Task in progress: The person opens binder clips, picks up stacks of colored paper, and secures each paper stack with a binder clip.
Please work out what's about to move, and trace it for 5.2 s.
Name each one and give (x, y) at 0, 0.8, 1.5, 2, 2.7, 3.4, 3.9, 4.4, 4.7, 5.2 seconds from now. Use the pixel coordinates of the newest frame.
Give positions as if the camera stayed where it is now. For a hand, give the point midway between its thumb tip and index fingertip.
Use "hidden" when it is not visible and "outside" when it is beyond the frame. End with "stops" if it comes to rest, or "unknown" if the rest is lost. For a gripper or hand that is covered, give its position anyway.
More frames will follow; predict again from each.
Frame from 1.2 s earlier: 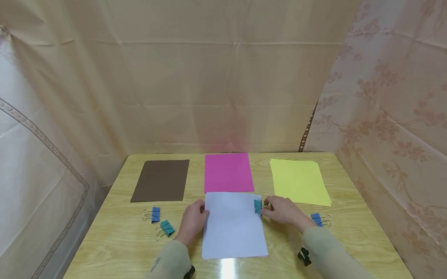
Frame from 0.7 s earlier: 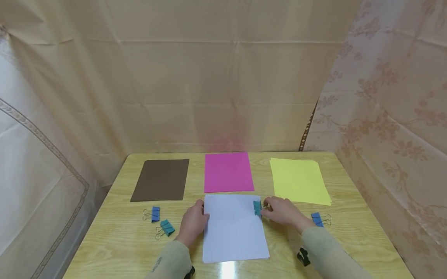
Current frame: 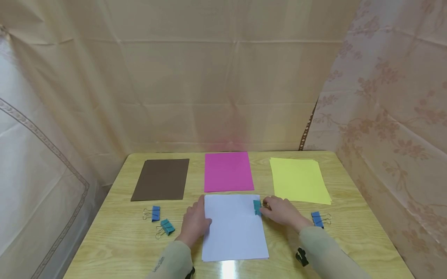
blue binder clip: (317, 219) (317, 219) (317, 219) (317, 219) (317, 221) (319, 222) (319, 222) (317, 223) (313, 223) (306, 217)
right hand: (263, 208) (267, 204) (295, 201) (311, 208) (314, 215) (317, 218) (319, 220) (320, 224) (318, 223) (311, 219)

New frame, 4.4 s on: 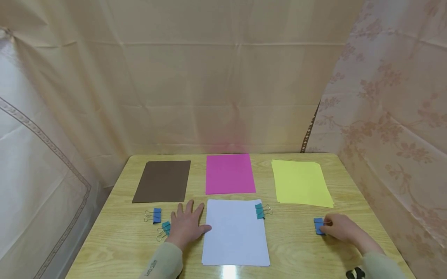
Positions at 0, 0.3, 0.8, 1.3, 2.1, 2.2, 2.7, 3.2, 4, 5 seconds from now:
blue binder clip: (319, 226) (316, 226) (309, 220) (305, 219) (304, 217) (303, 218) (302, 219) stops
right hand: (322, 227) (320, 226) (313, 222) (309, 222) (307, 225) (307, 225) (305, 227) (303, 228) (305, 222) (304, 219)

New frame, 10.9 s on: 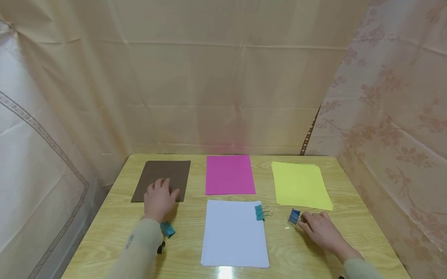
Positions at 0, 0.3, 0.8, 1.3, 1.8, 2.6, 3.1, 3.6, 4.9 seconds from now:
brown paper stack: (163, 179) (163, 179) (163, 179) (163, 179) (164, 180) (164, 185) (165, 189) (165, 190) (169, 191)
blue binder clip: (156, 215) (156, 215) (156, 215) (156, 215) (156, 215) (156, 215) (155, 218) (154, 224) (154, 224)
left hand: (173, 184) (164, 181) (157, 183) (157, 185) (157, 188) (153, 191) (152, 196) stops

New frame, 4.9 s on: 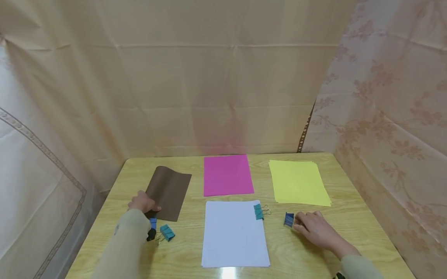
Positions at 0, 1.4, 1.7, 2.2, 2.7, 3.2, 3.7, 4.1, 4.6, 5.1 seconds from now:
blue binder clip: (289, 219) (288, 221) (289, 221) (289, 221) (289, 221) (290, 221) (289, 221) (289, 220) (287, 215) (283, 210)
brown paper stack: (167, 194) (163, 197) (163, 197) (163, 197) (163, 196) (163, 196) (160, 187) (157, 177) (166, 168) (186, 168)
left hand: (152, 202) (143, 203) stops
right hand: (294, 225) (293, 226) (293, 226) (294, 227) (293, 227) (293, 227) (294, 228) (294, 226) (293, 221) (289, 215)

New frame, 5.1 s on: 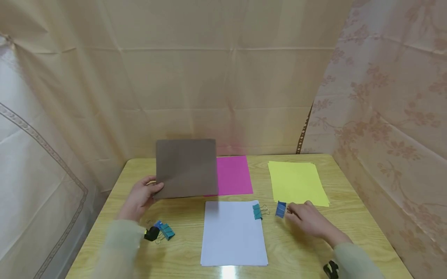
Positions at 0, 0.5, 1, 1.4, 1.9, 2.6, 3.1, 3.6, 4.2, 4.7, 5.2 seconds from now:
blue binder clip: (281, 209) (277, 205) (271, 197) (268, 193) (264, 189) (262, 188) (260, 190) (261, 191) (260, 190) (260, 189) (256, 186)
brown paper stack: (186, 168) (201, 176) (213, 185) (220, 190) (225, 194) (228, 197) (229, 200) (230, 201) (229, 199) (230, 198) (226, 196)
left hand: (163, 180) (178, 187) (188, 195) (195, 198) (200, 201) (202, 202) (203, 203) (204, 204) (203, 202) stops
right hand: (287, 215) (282, 210) (277, 202) (273, 198) (270, 195) (268, 194) (266, 195) (266, 196) (265, 194) (265, 193) (265, 189)

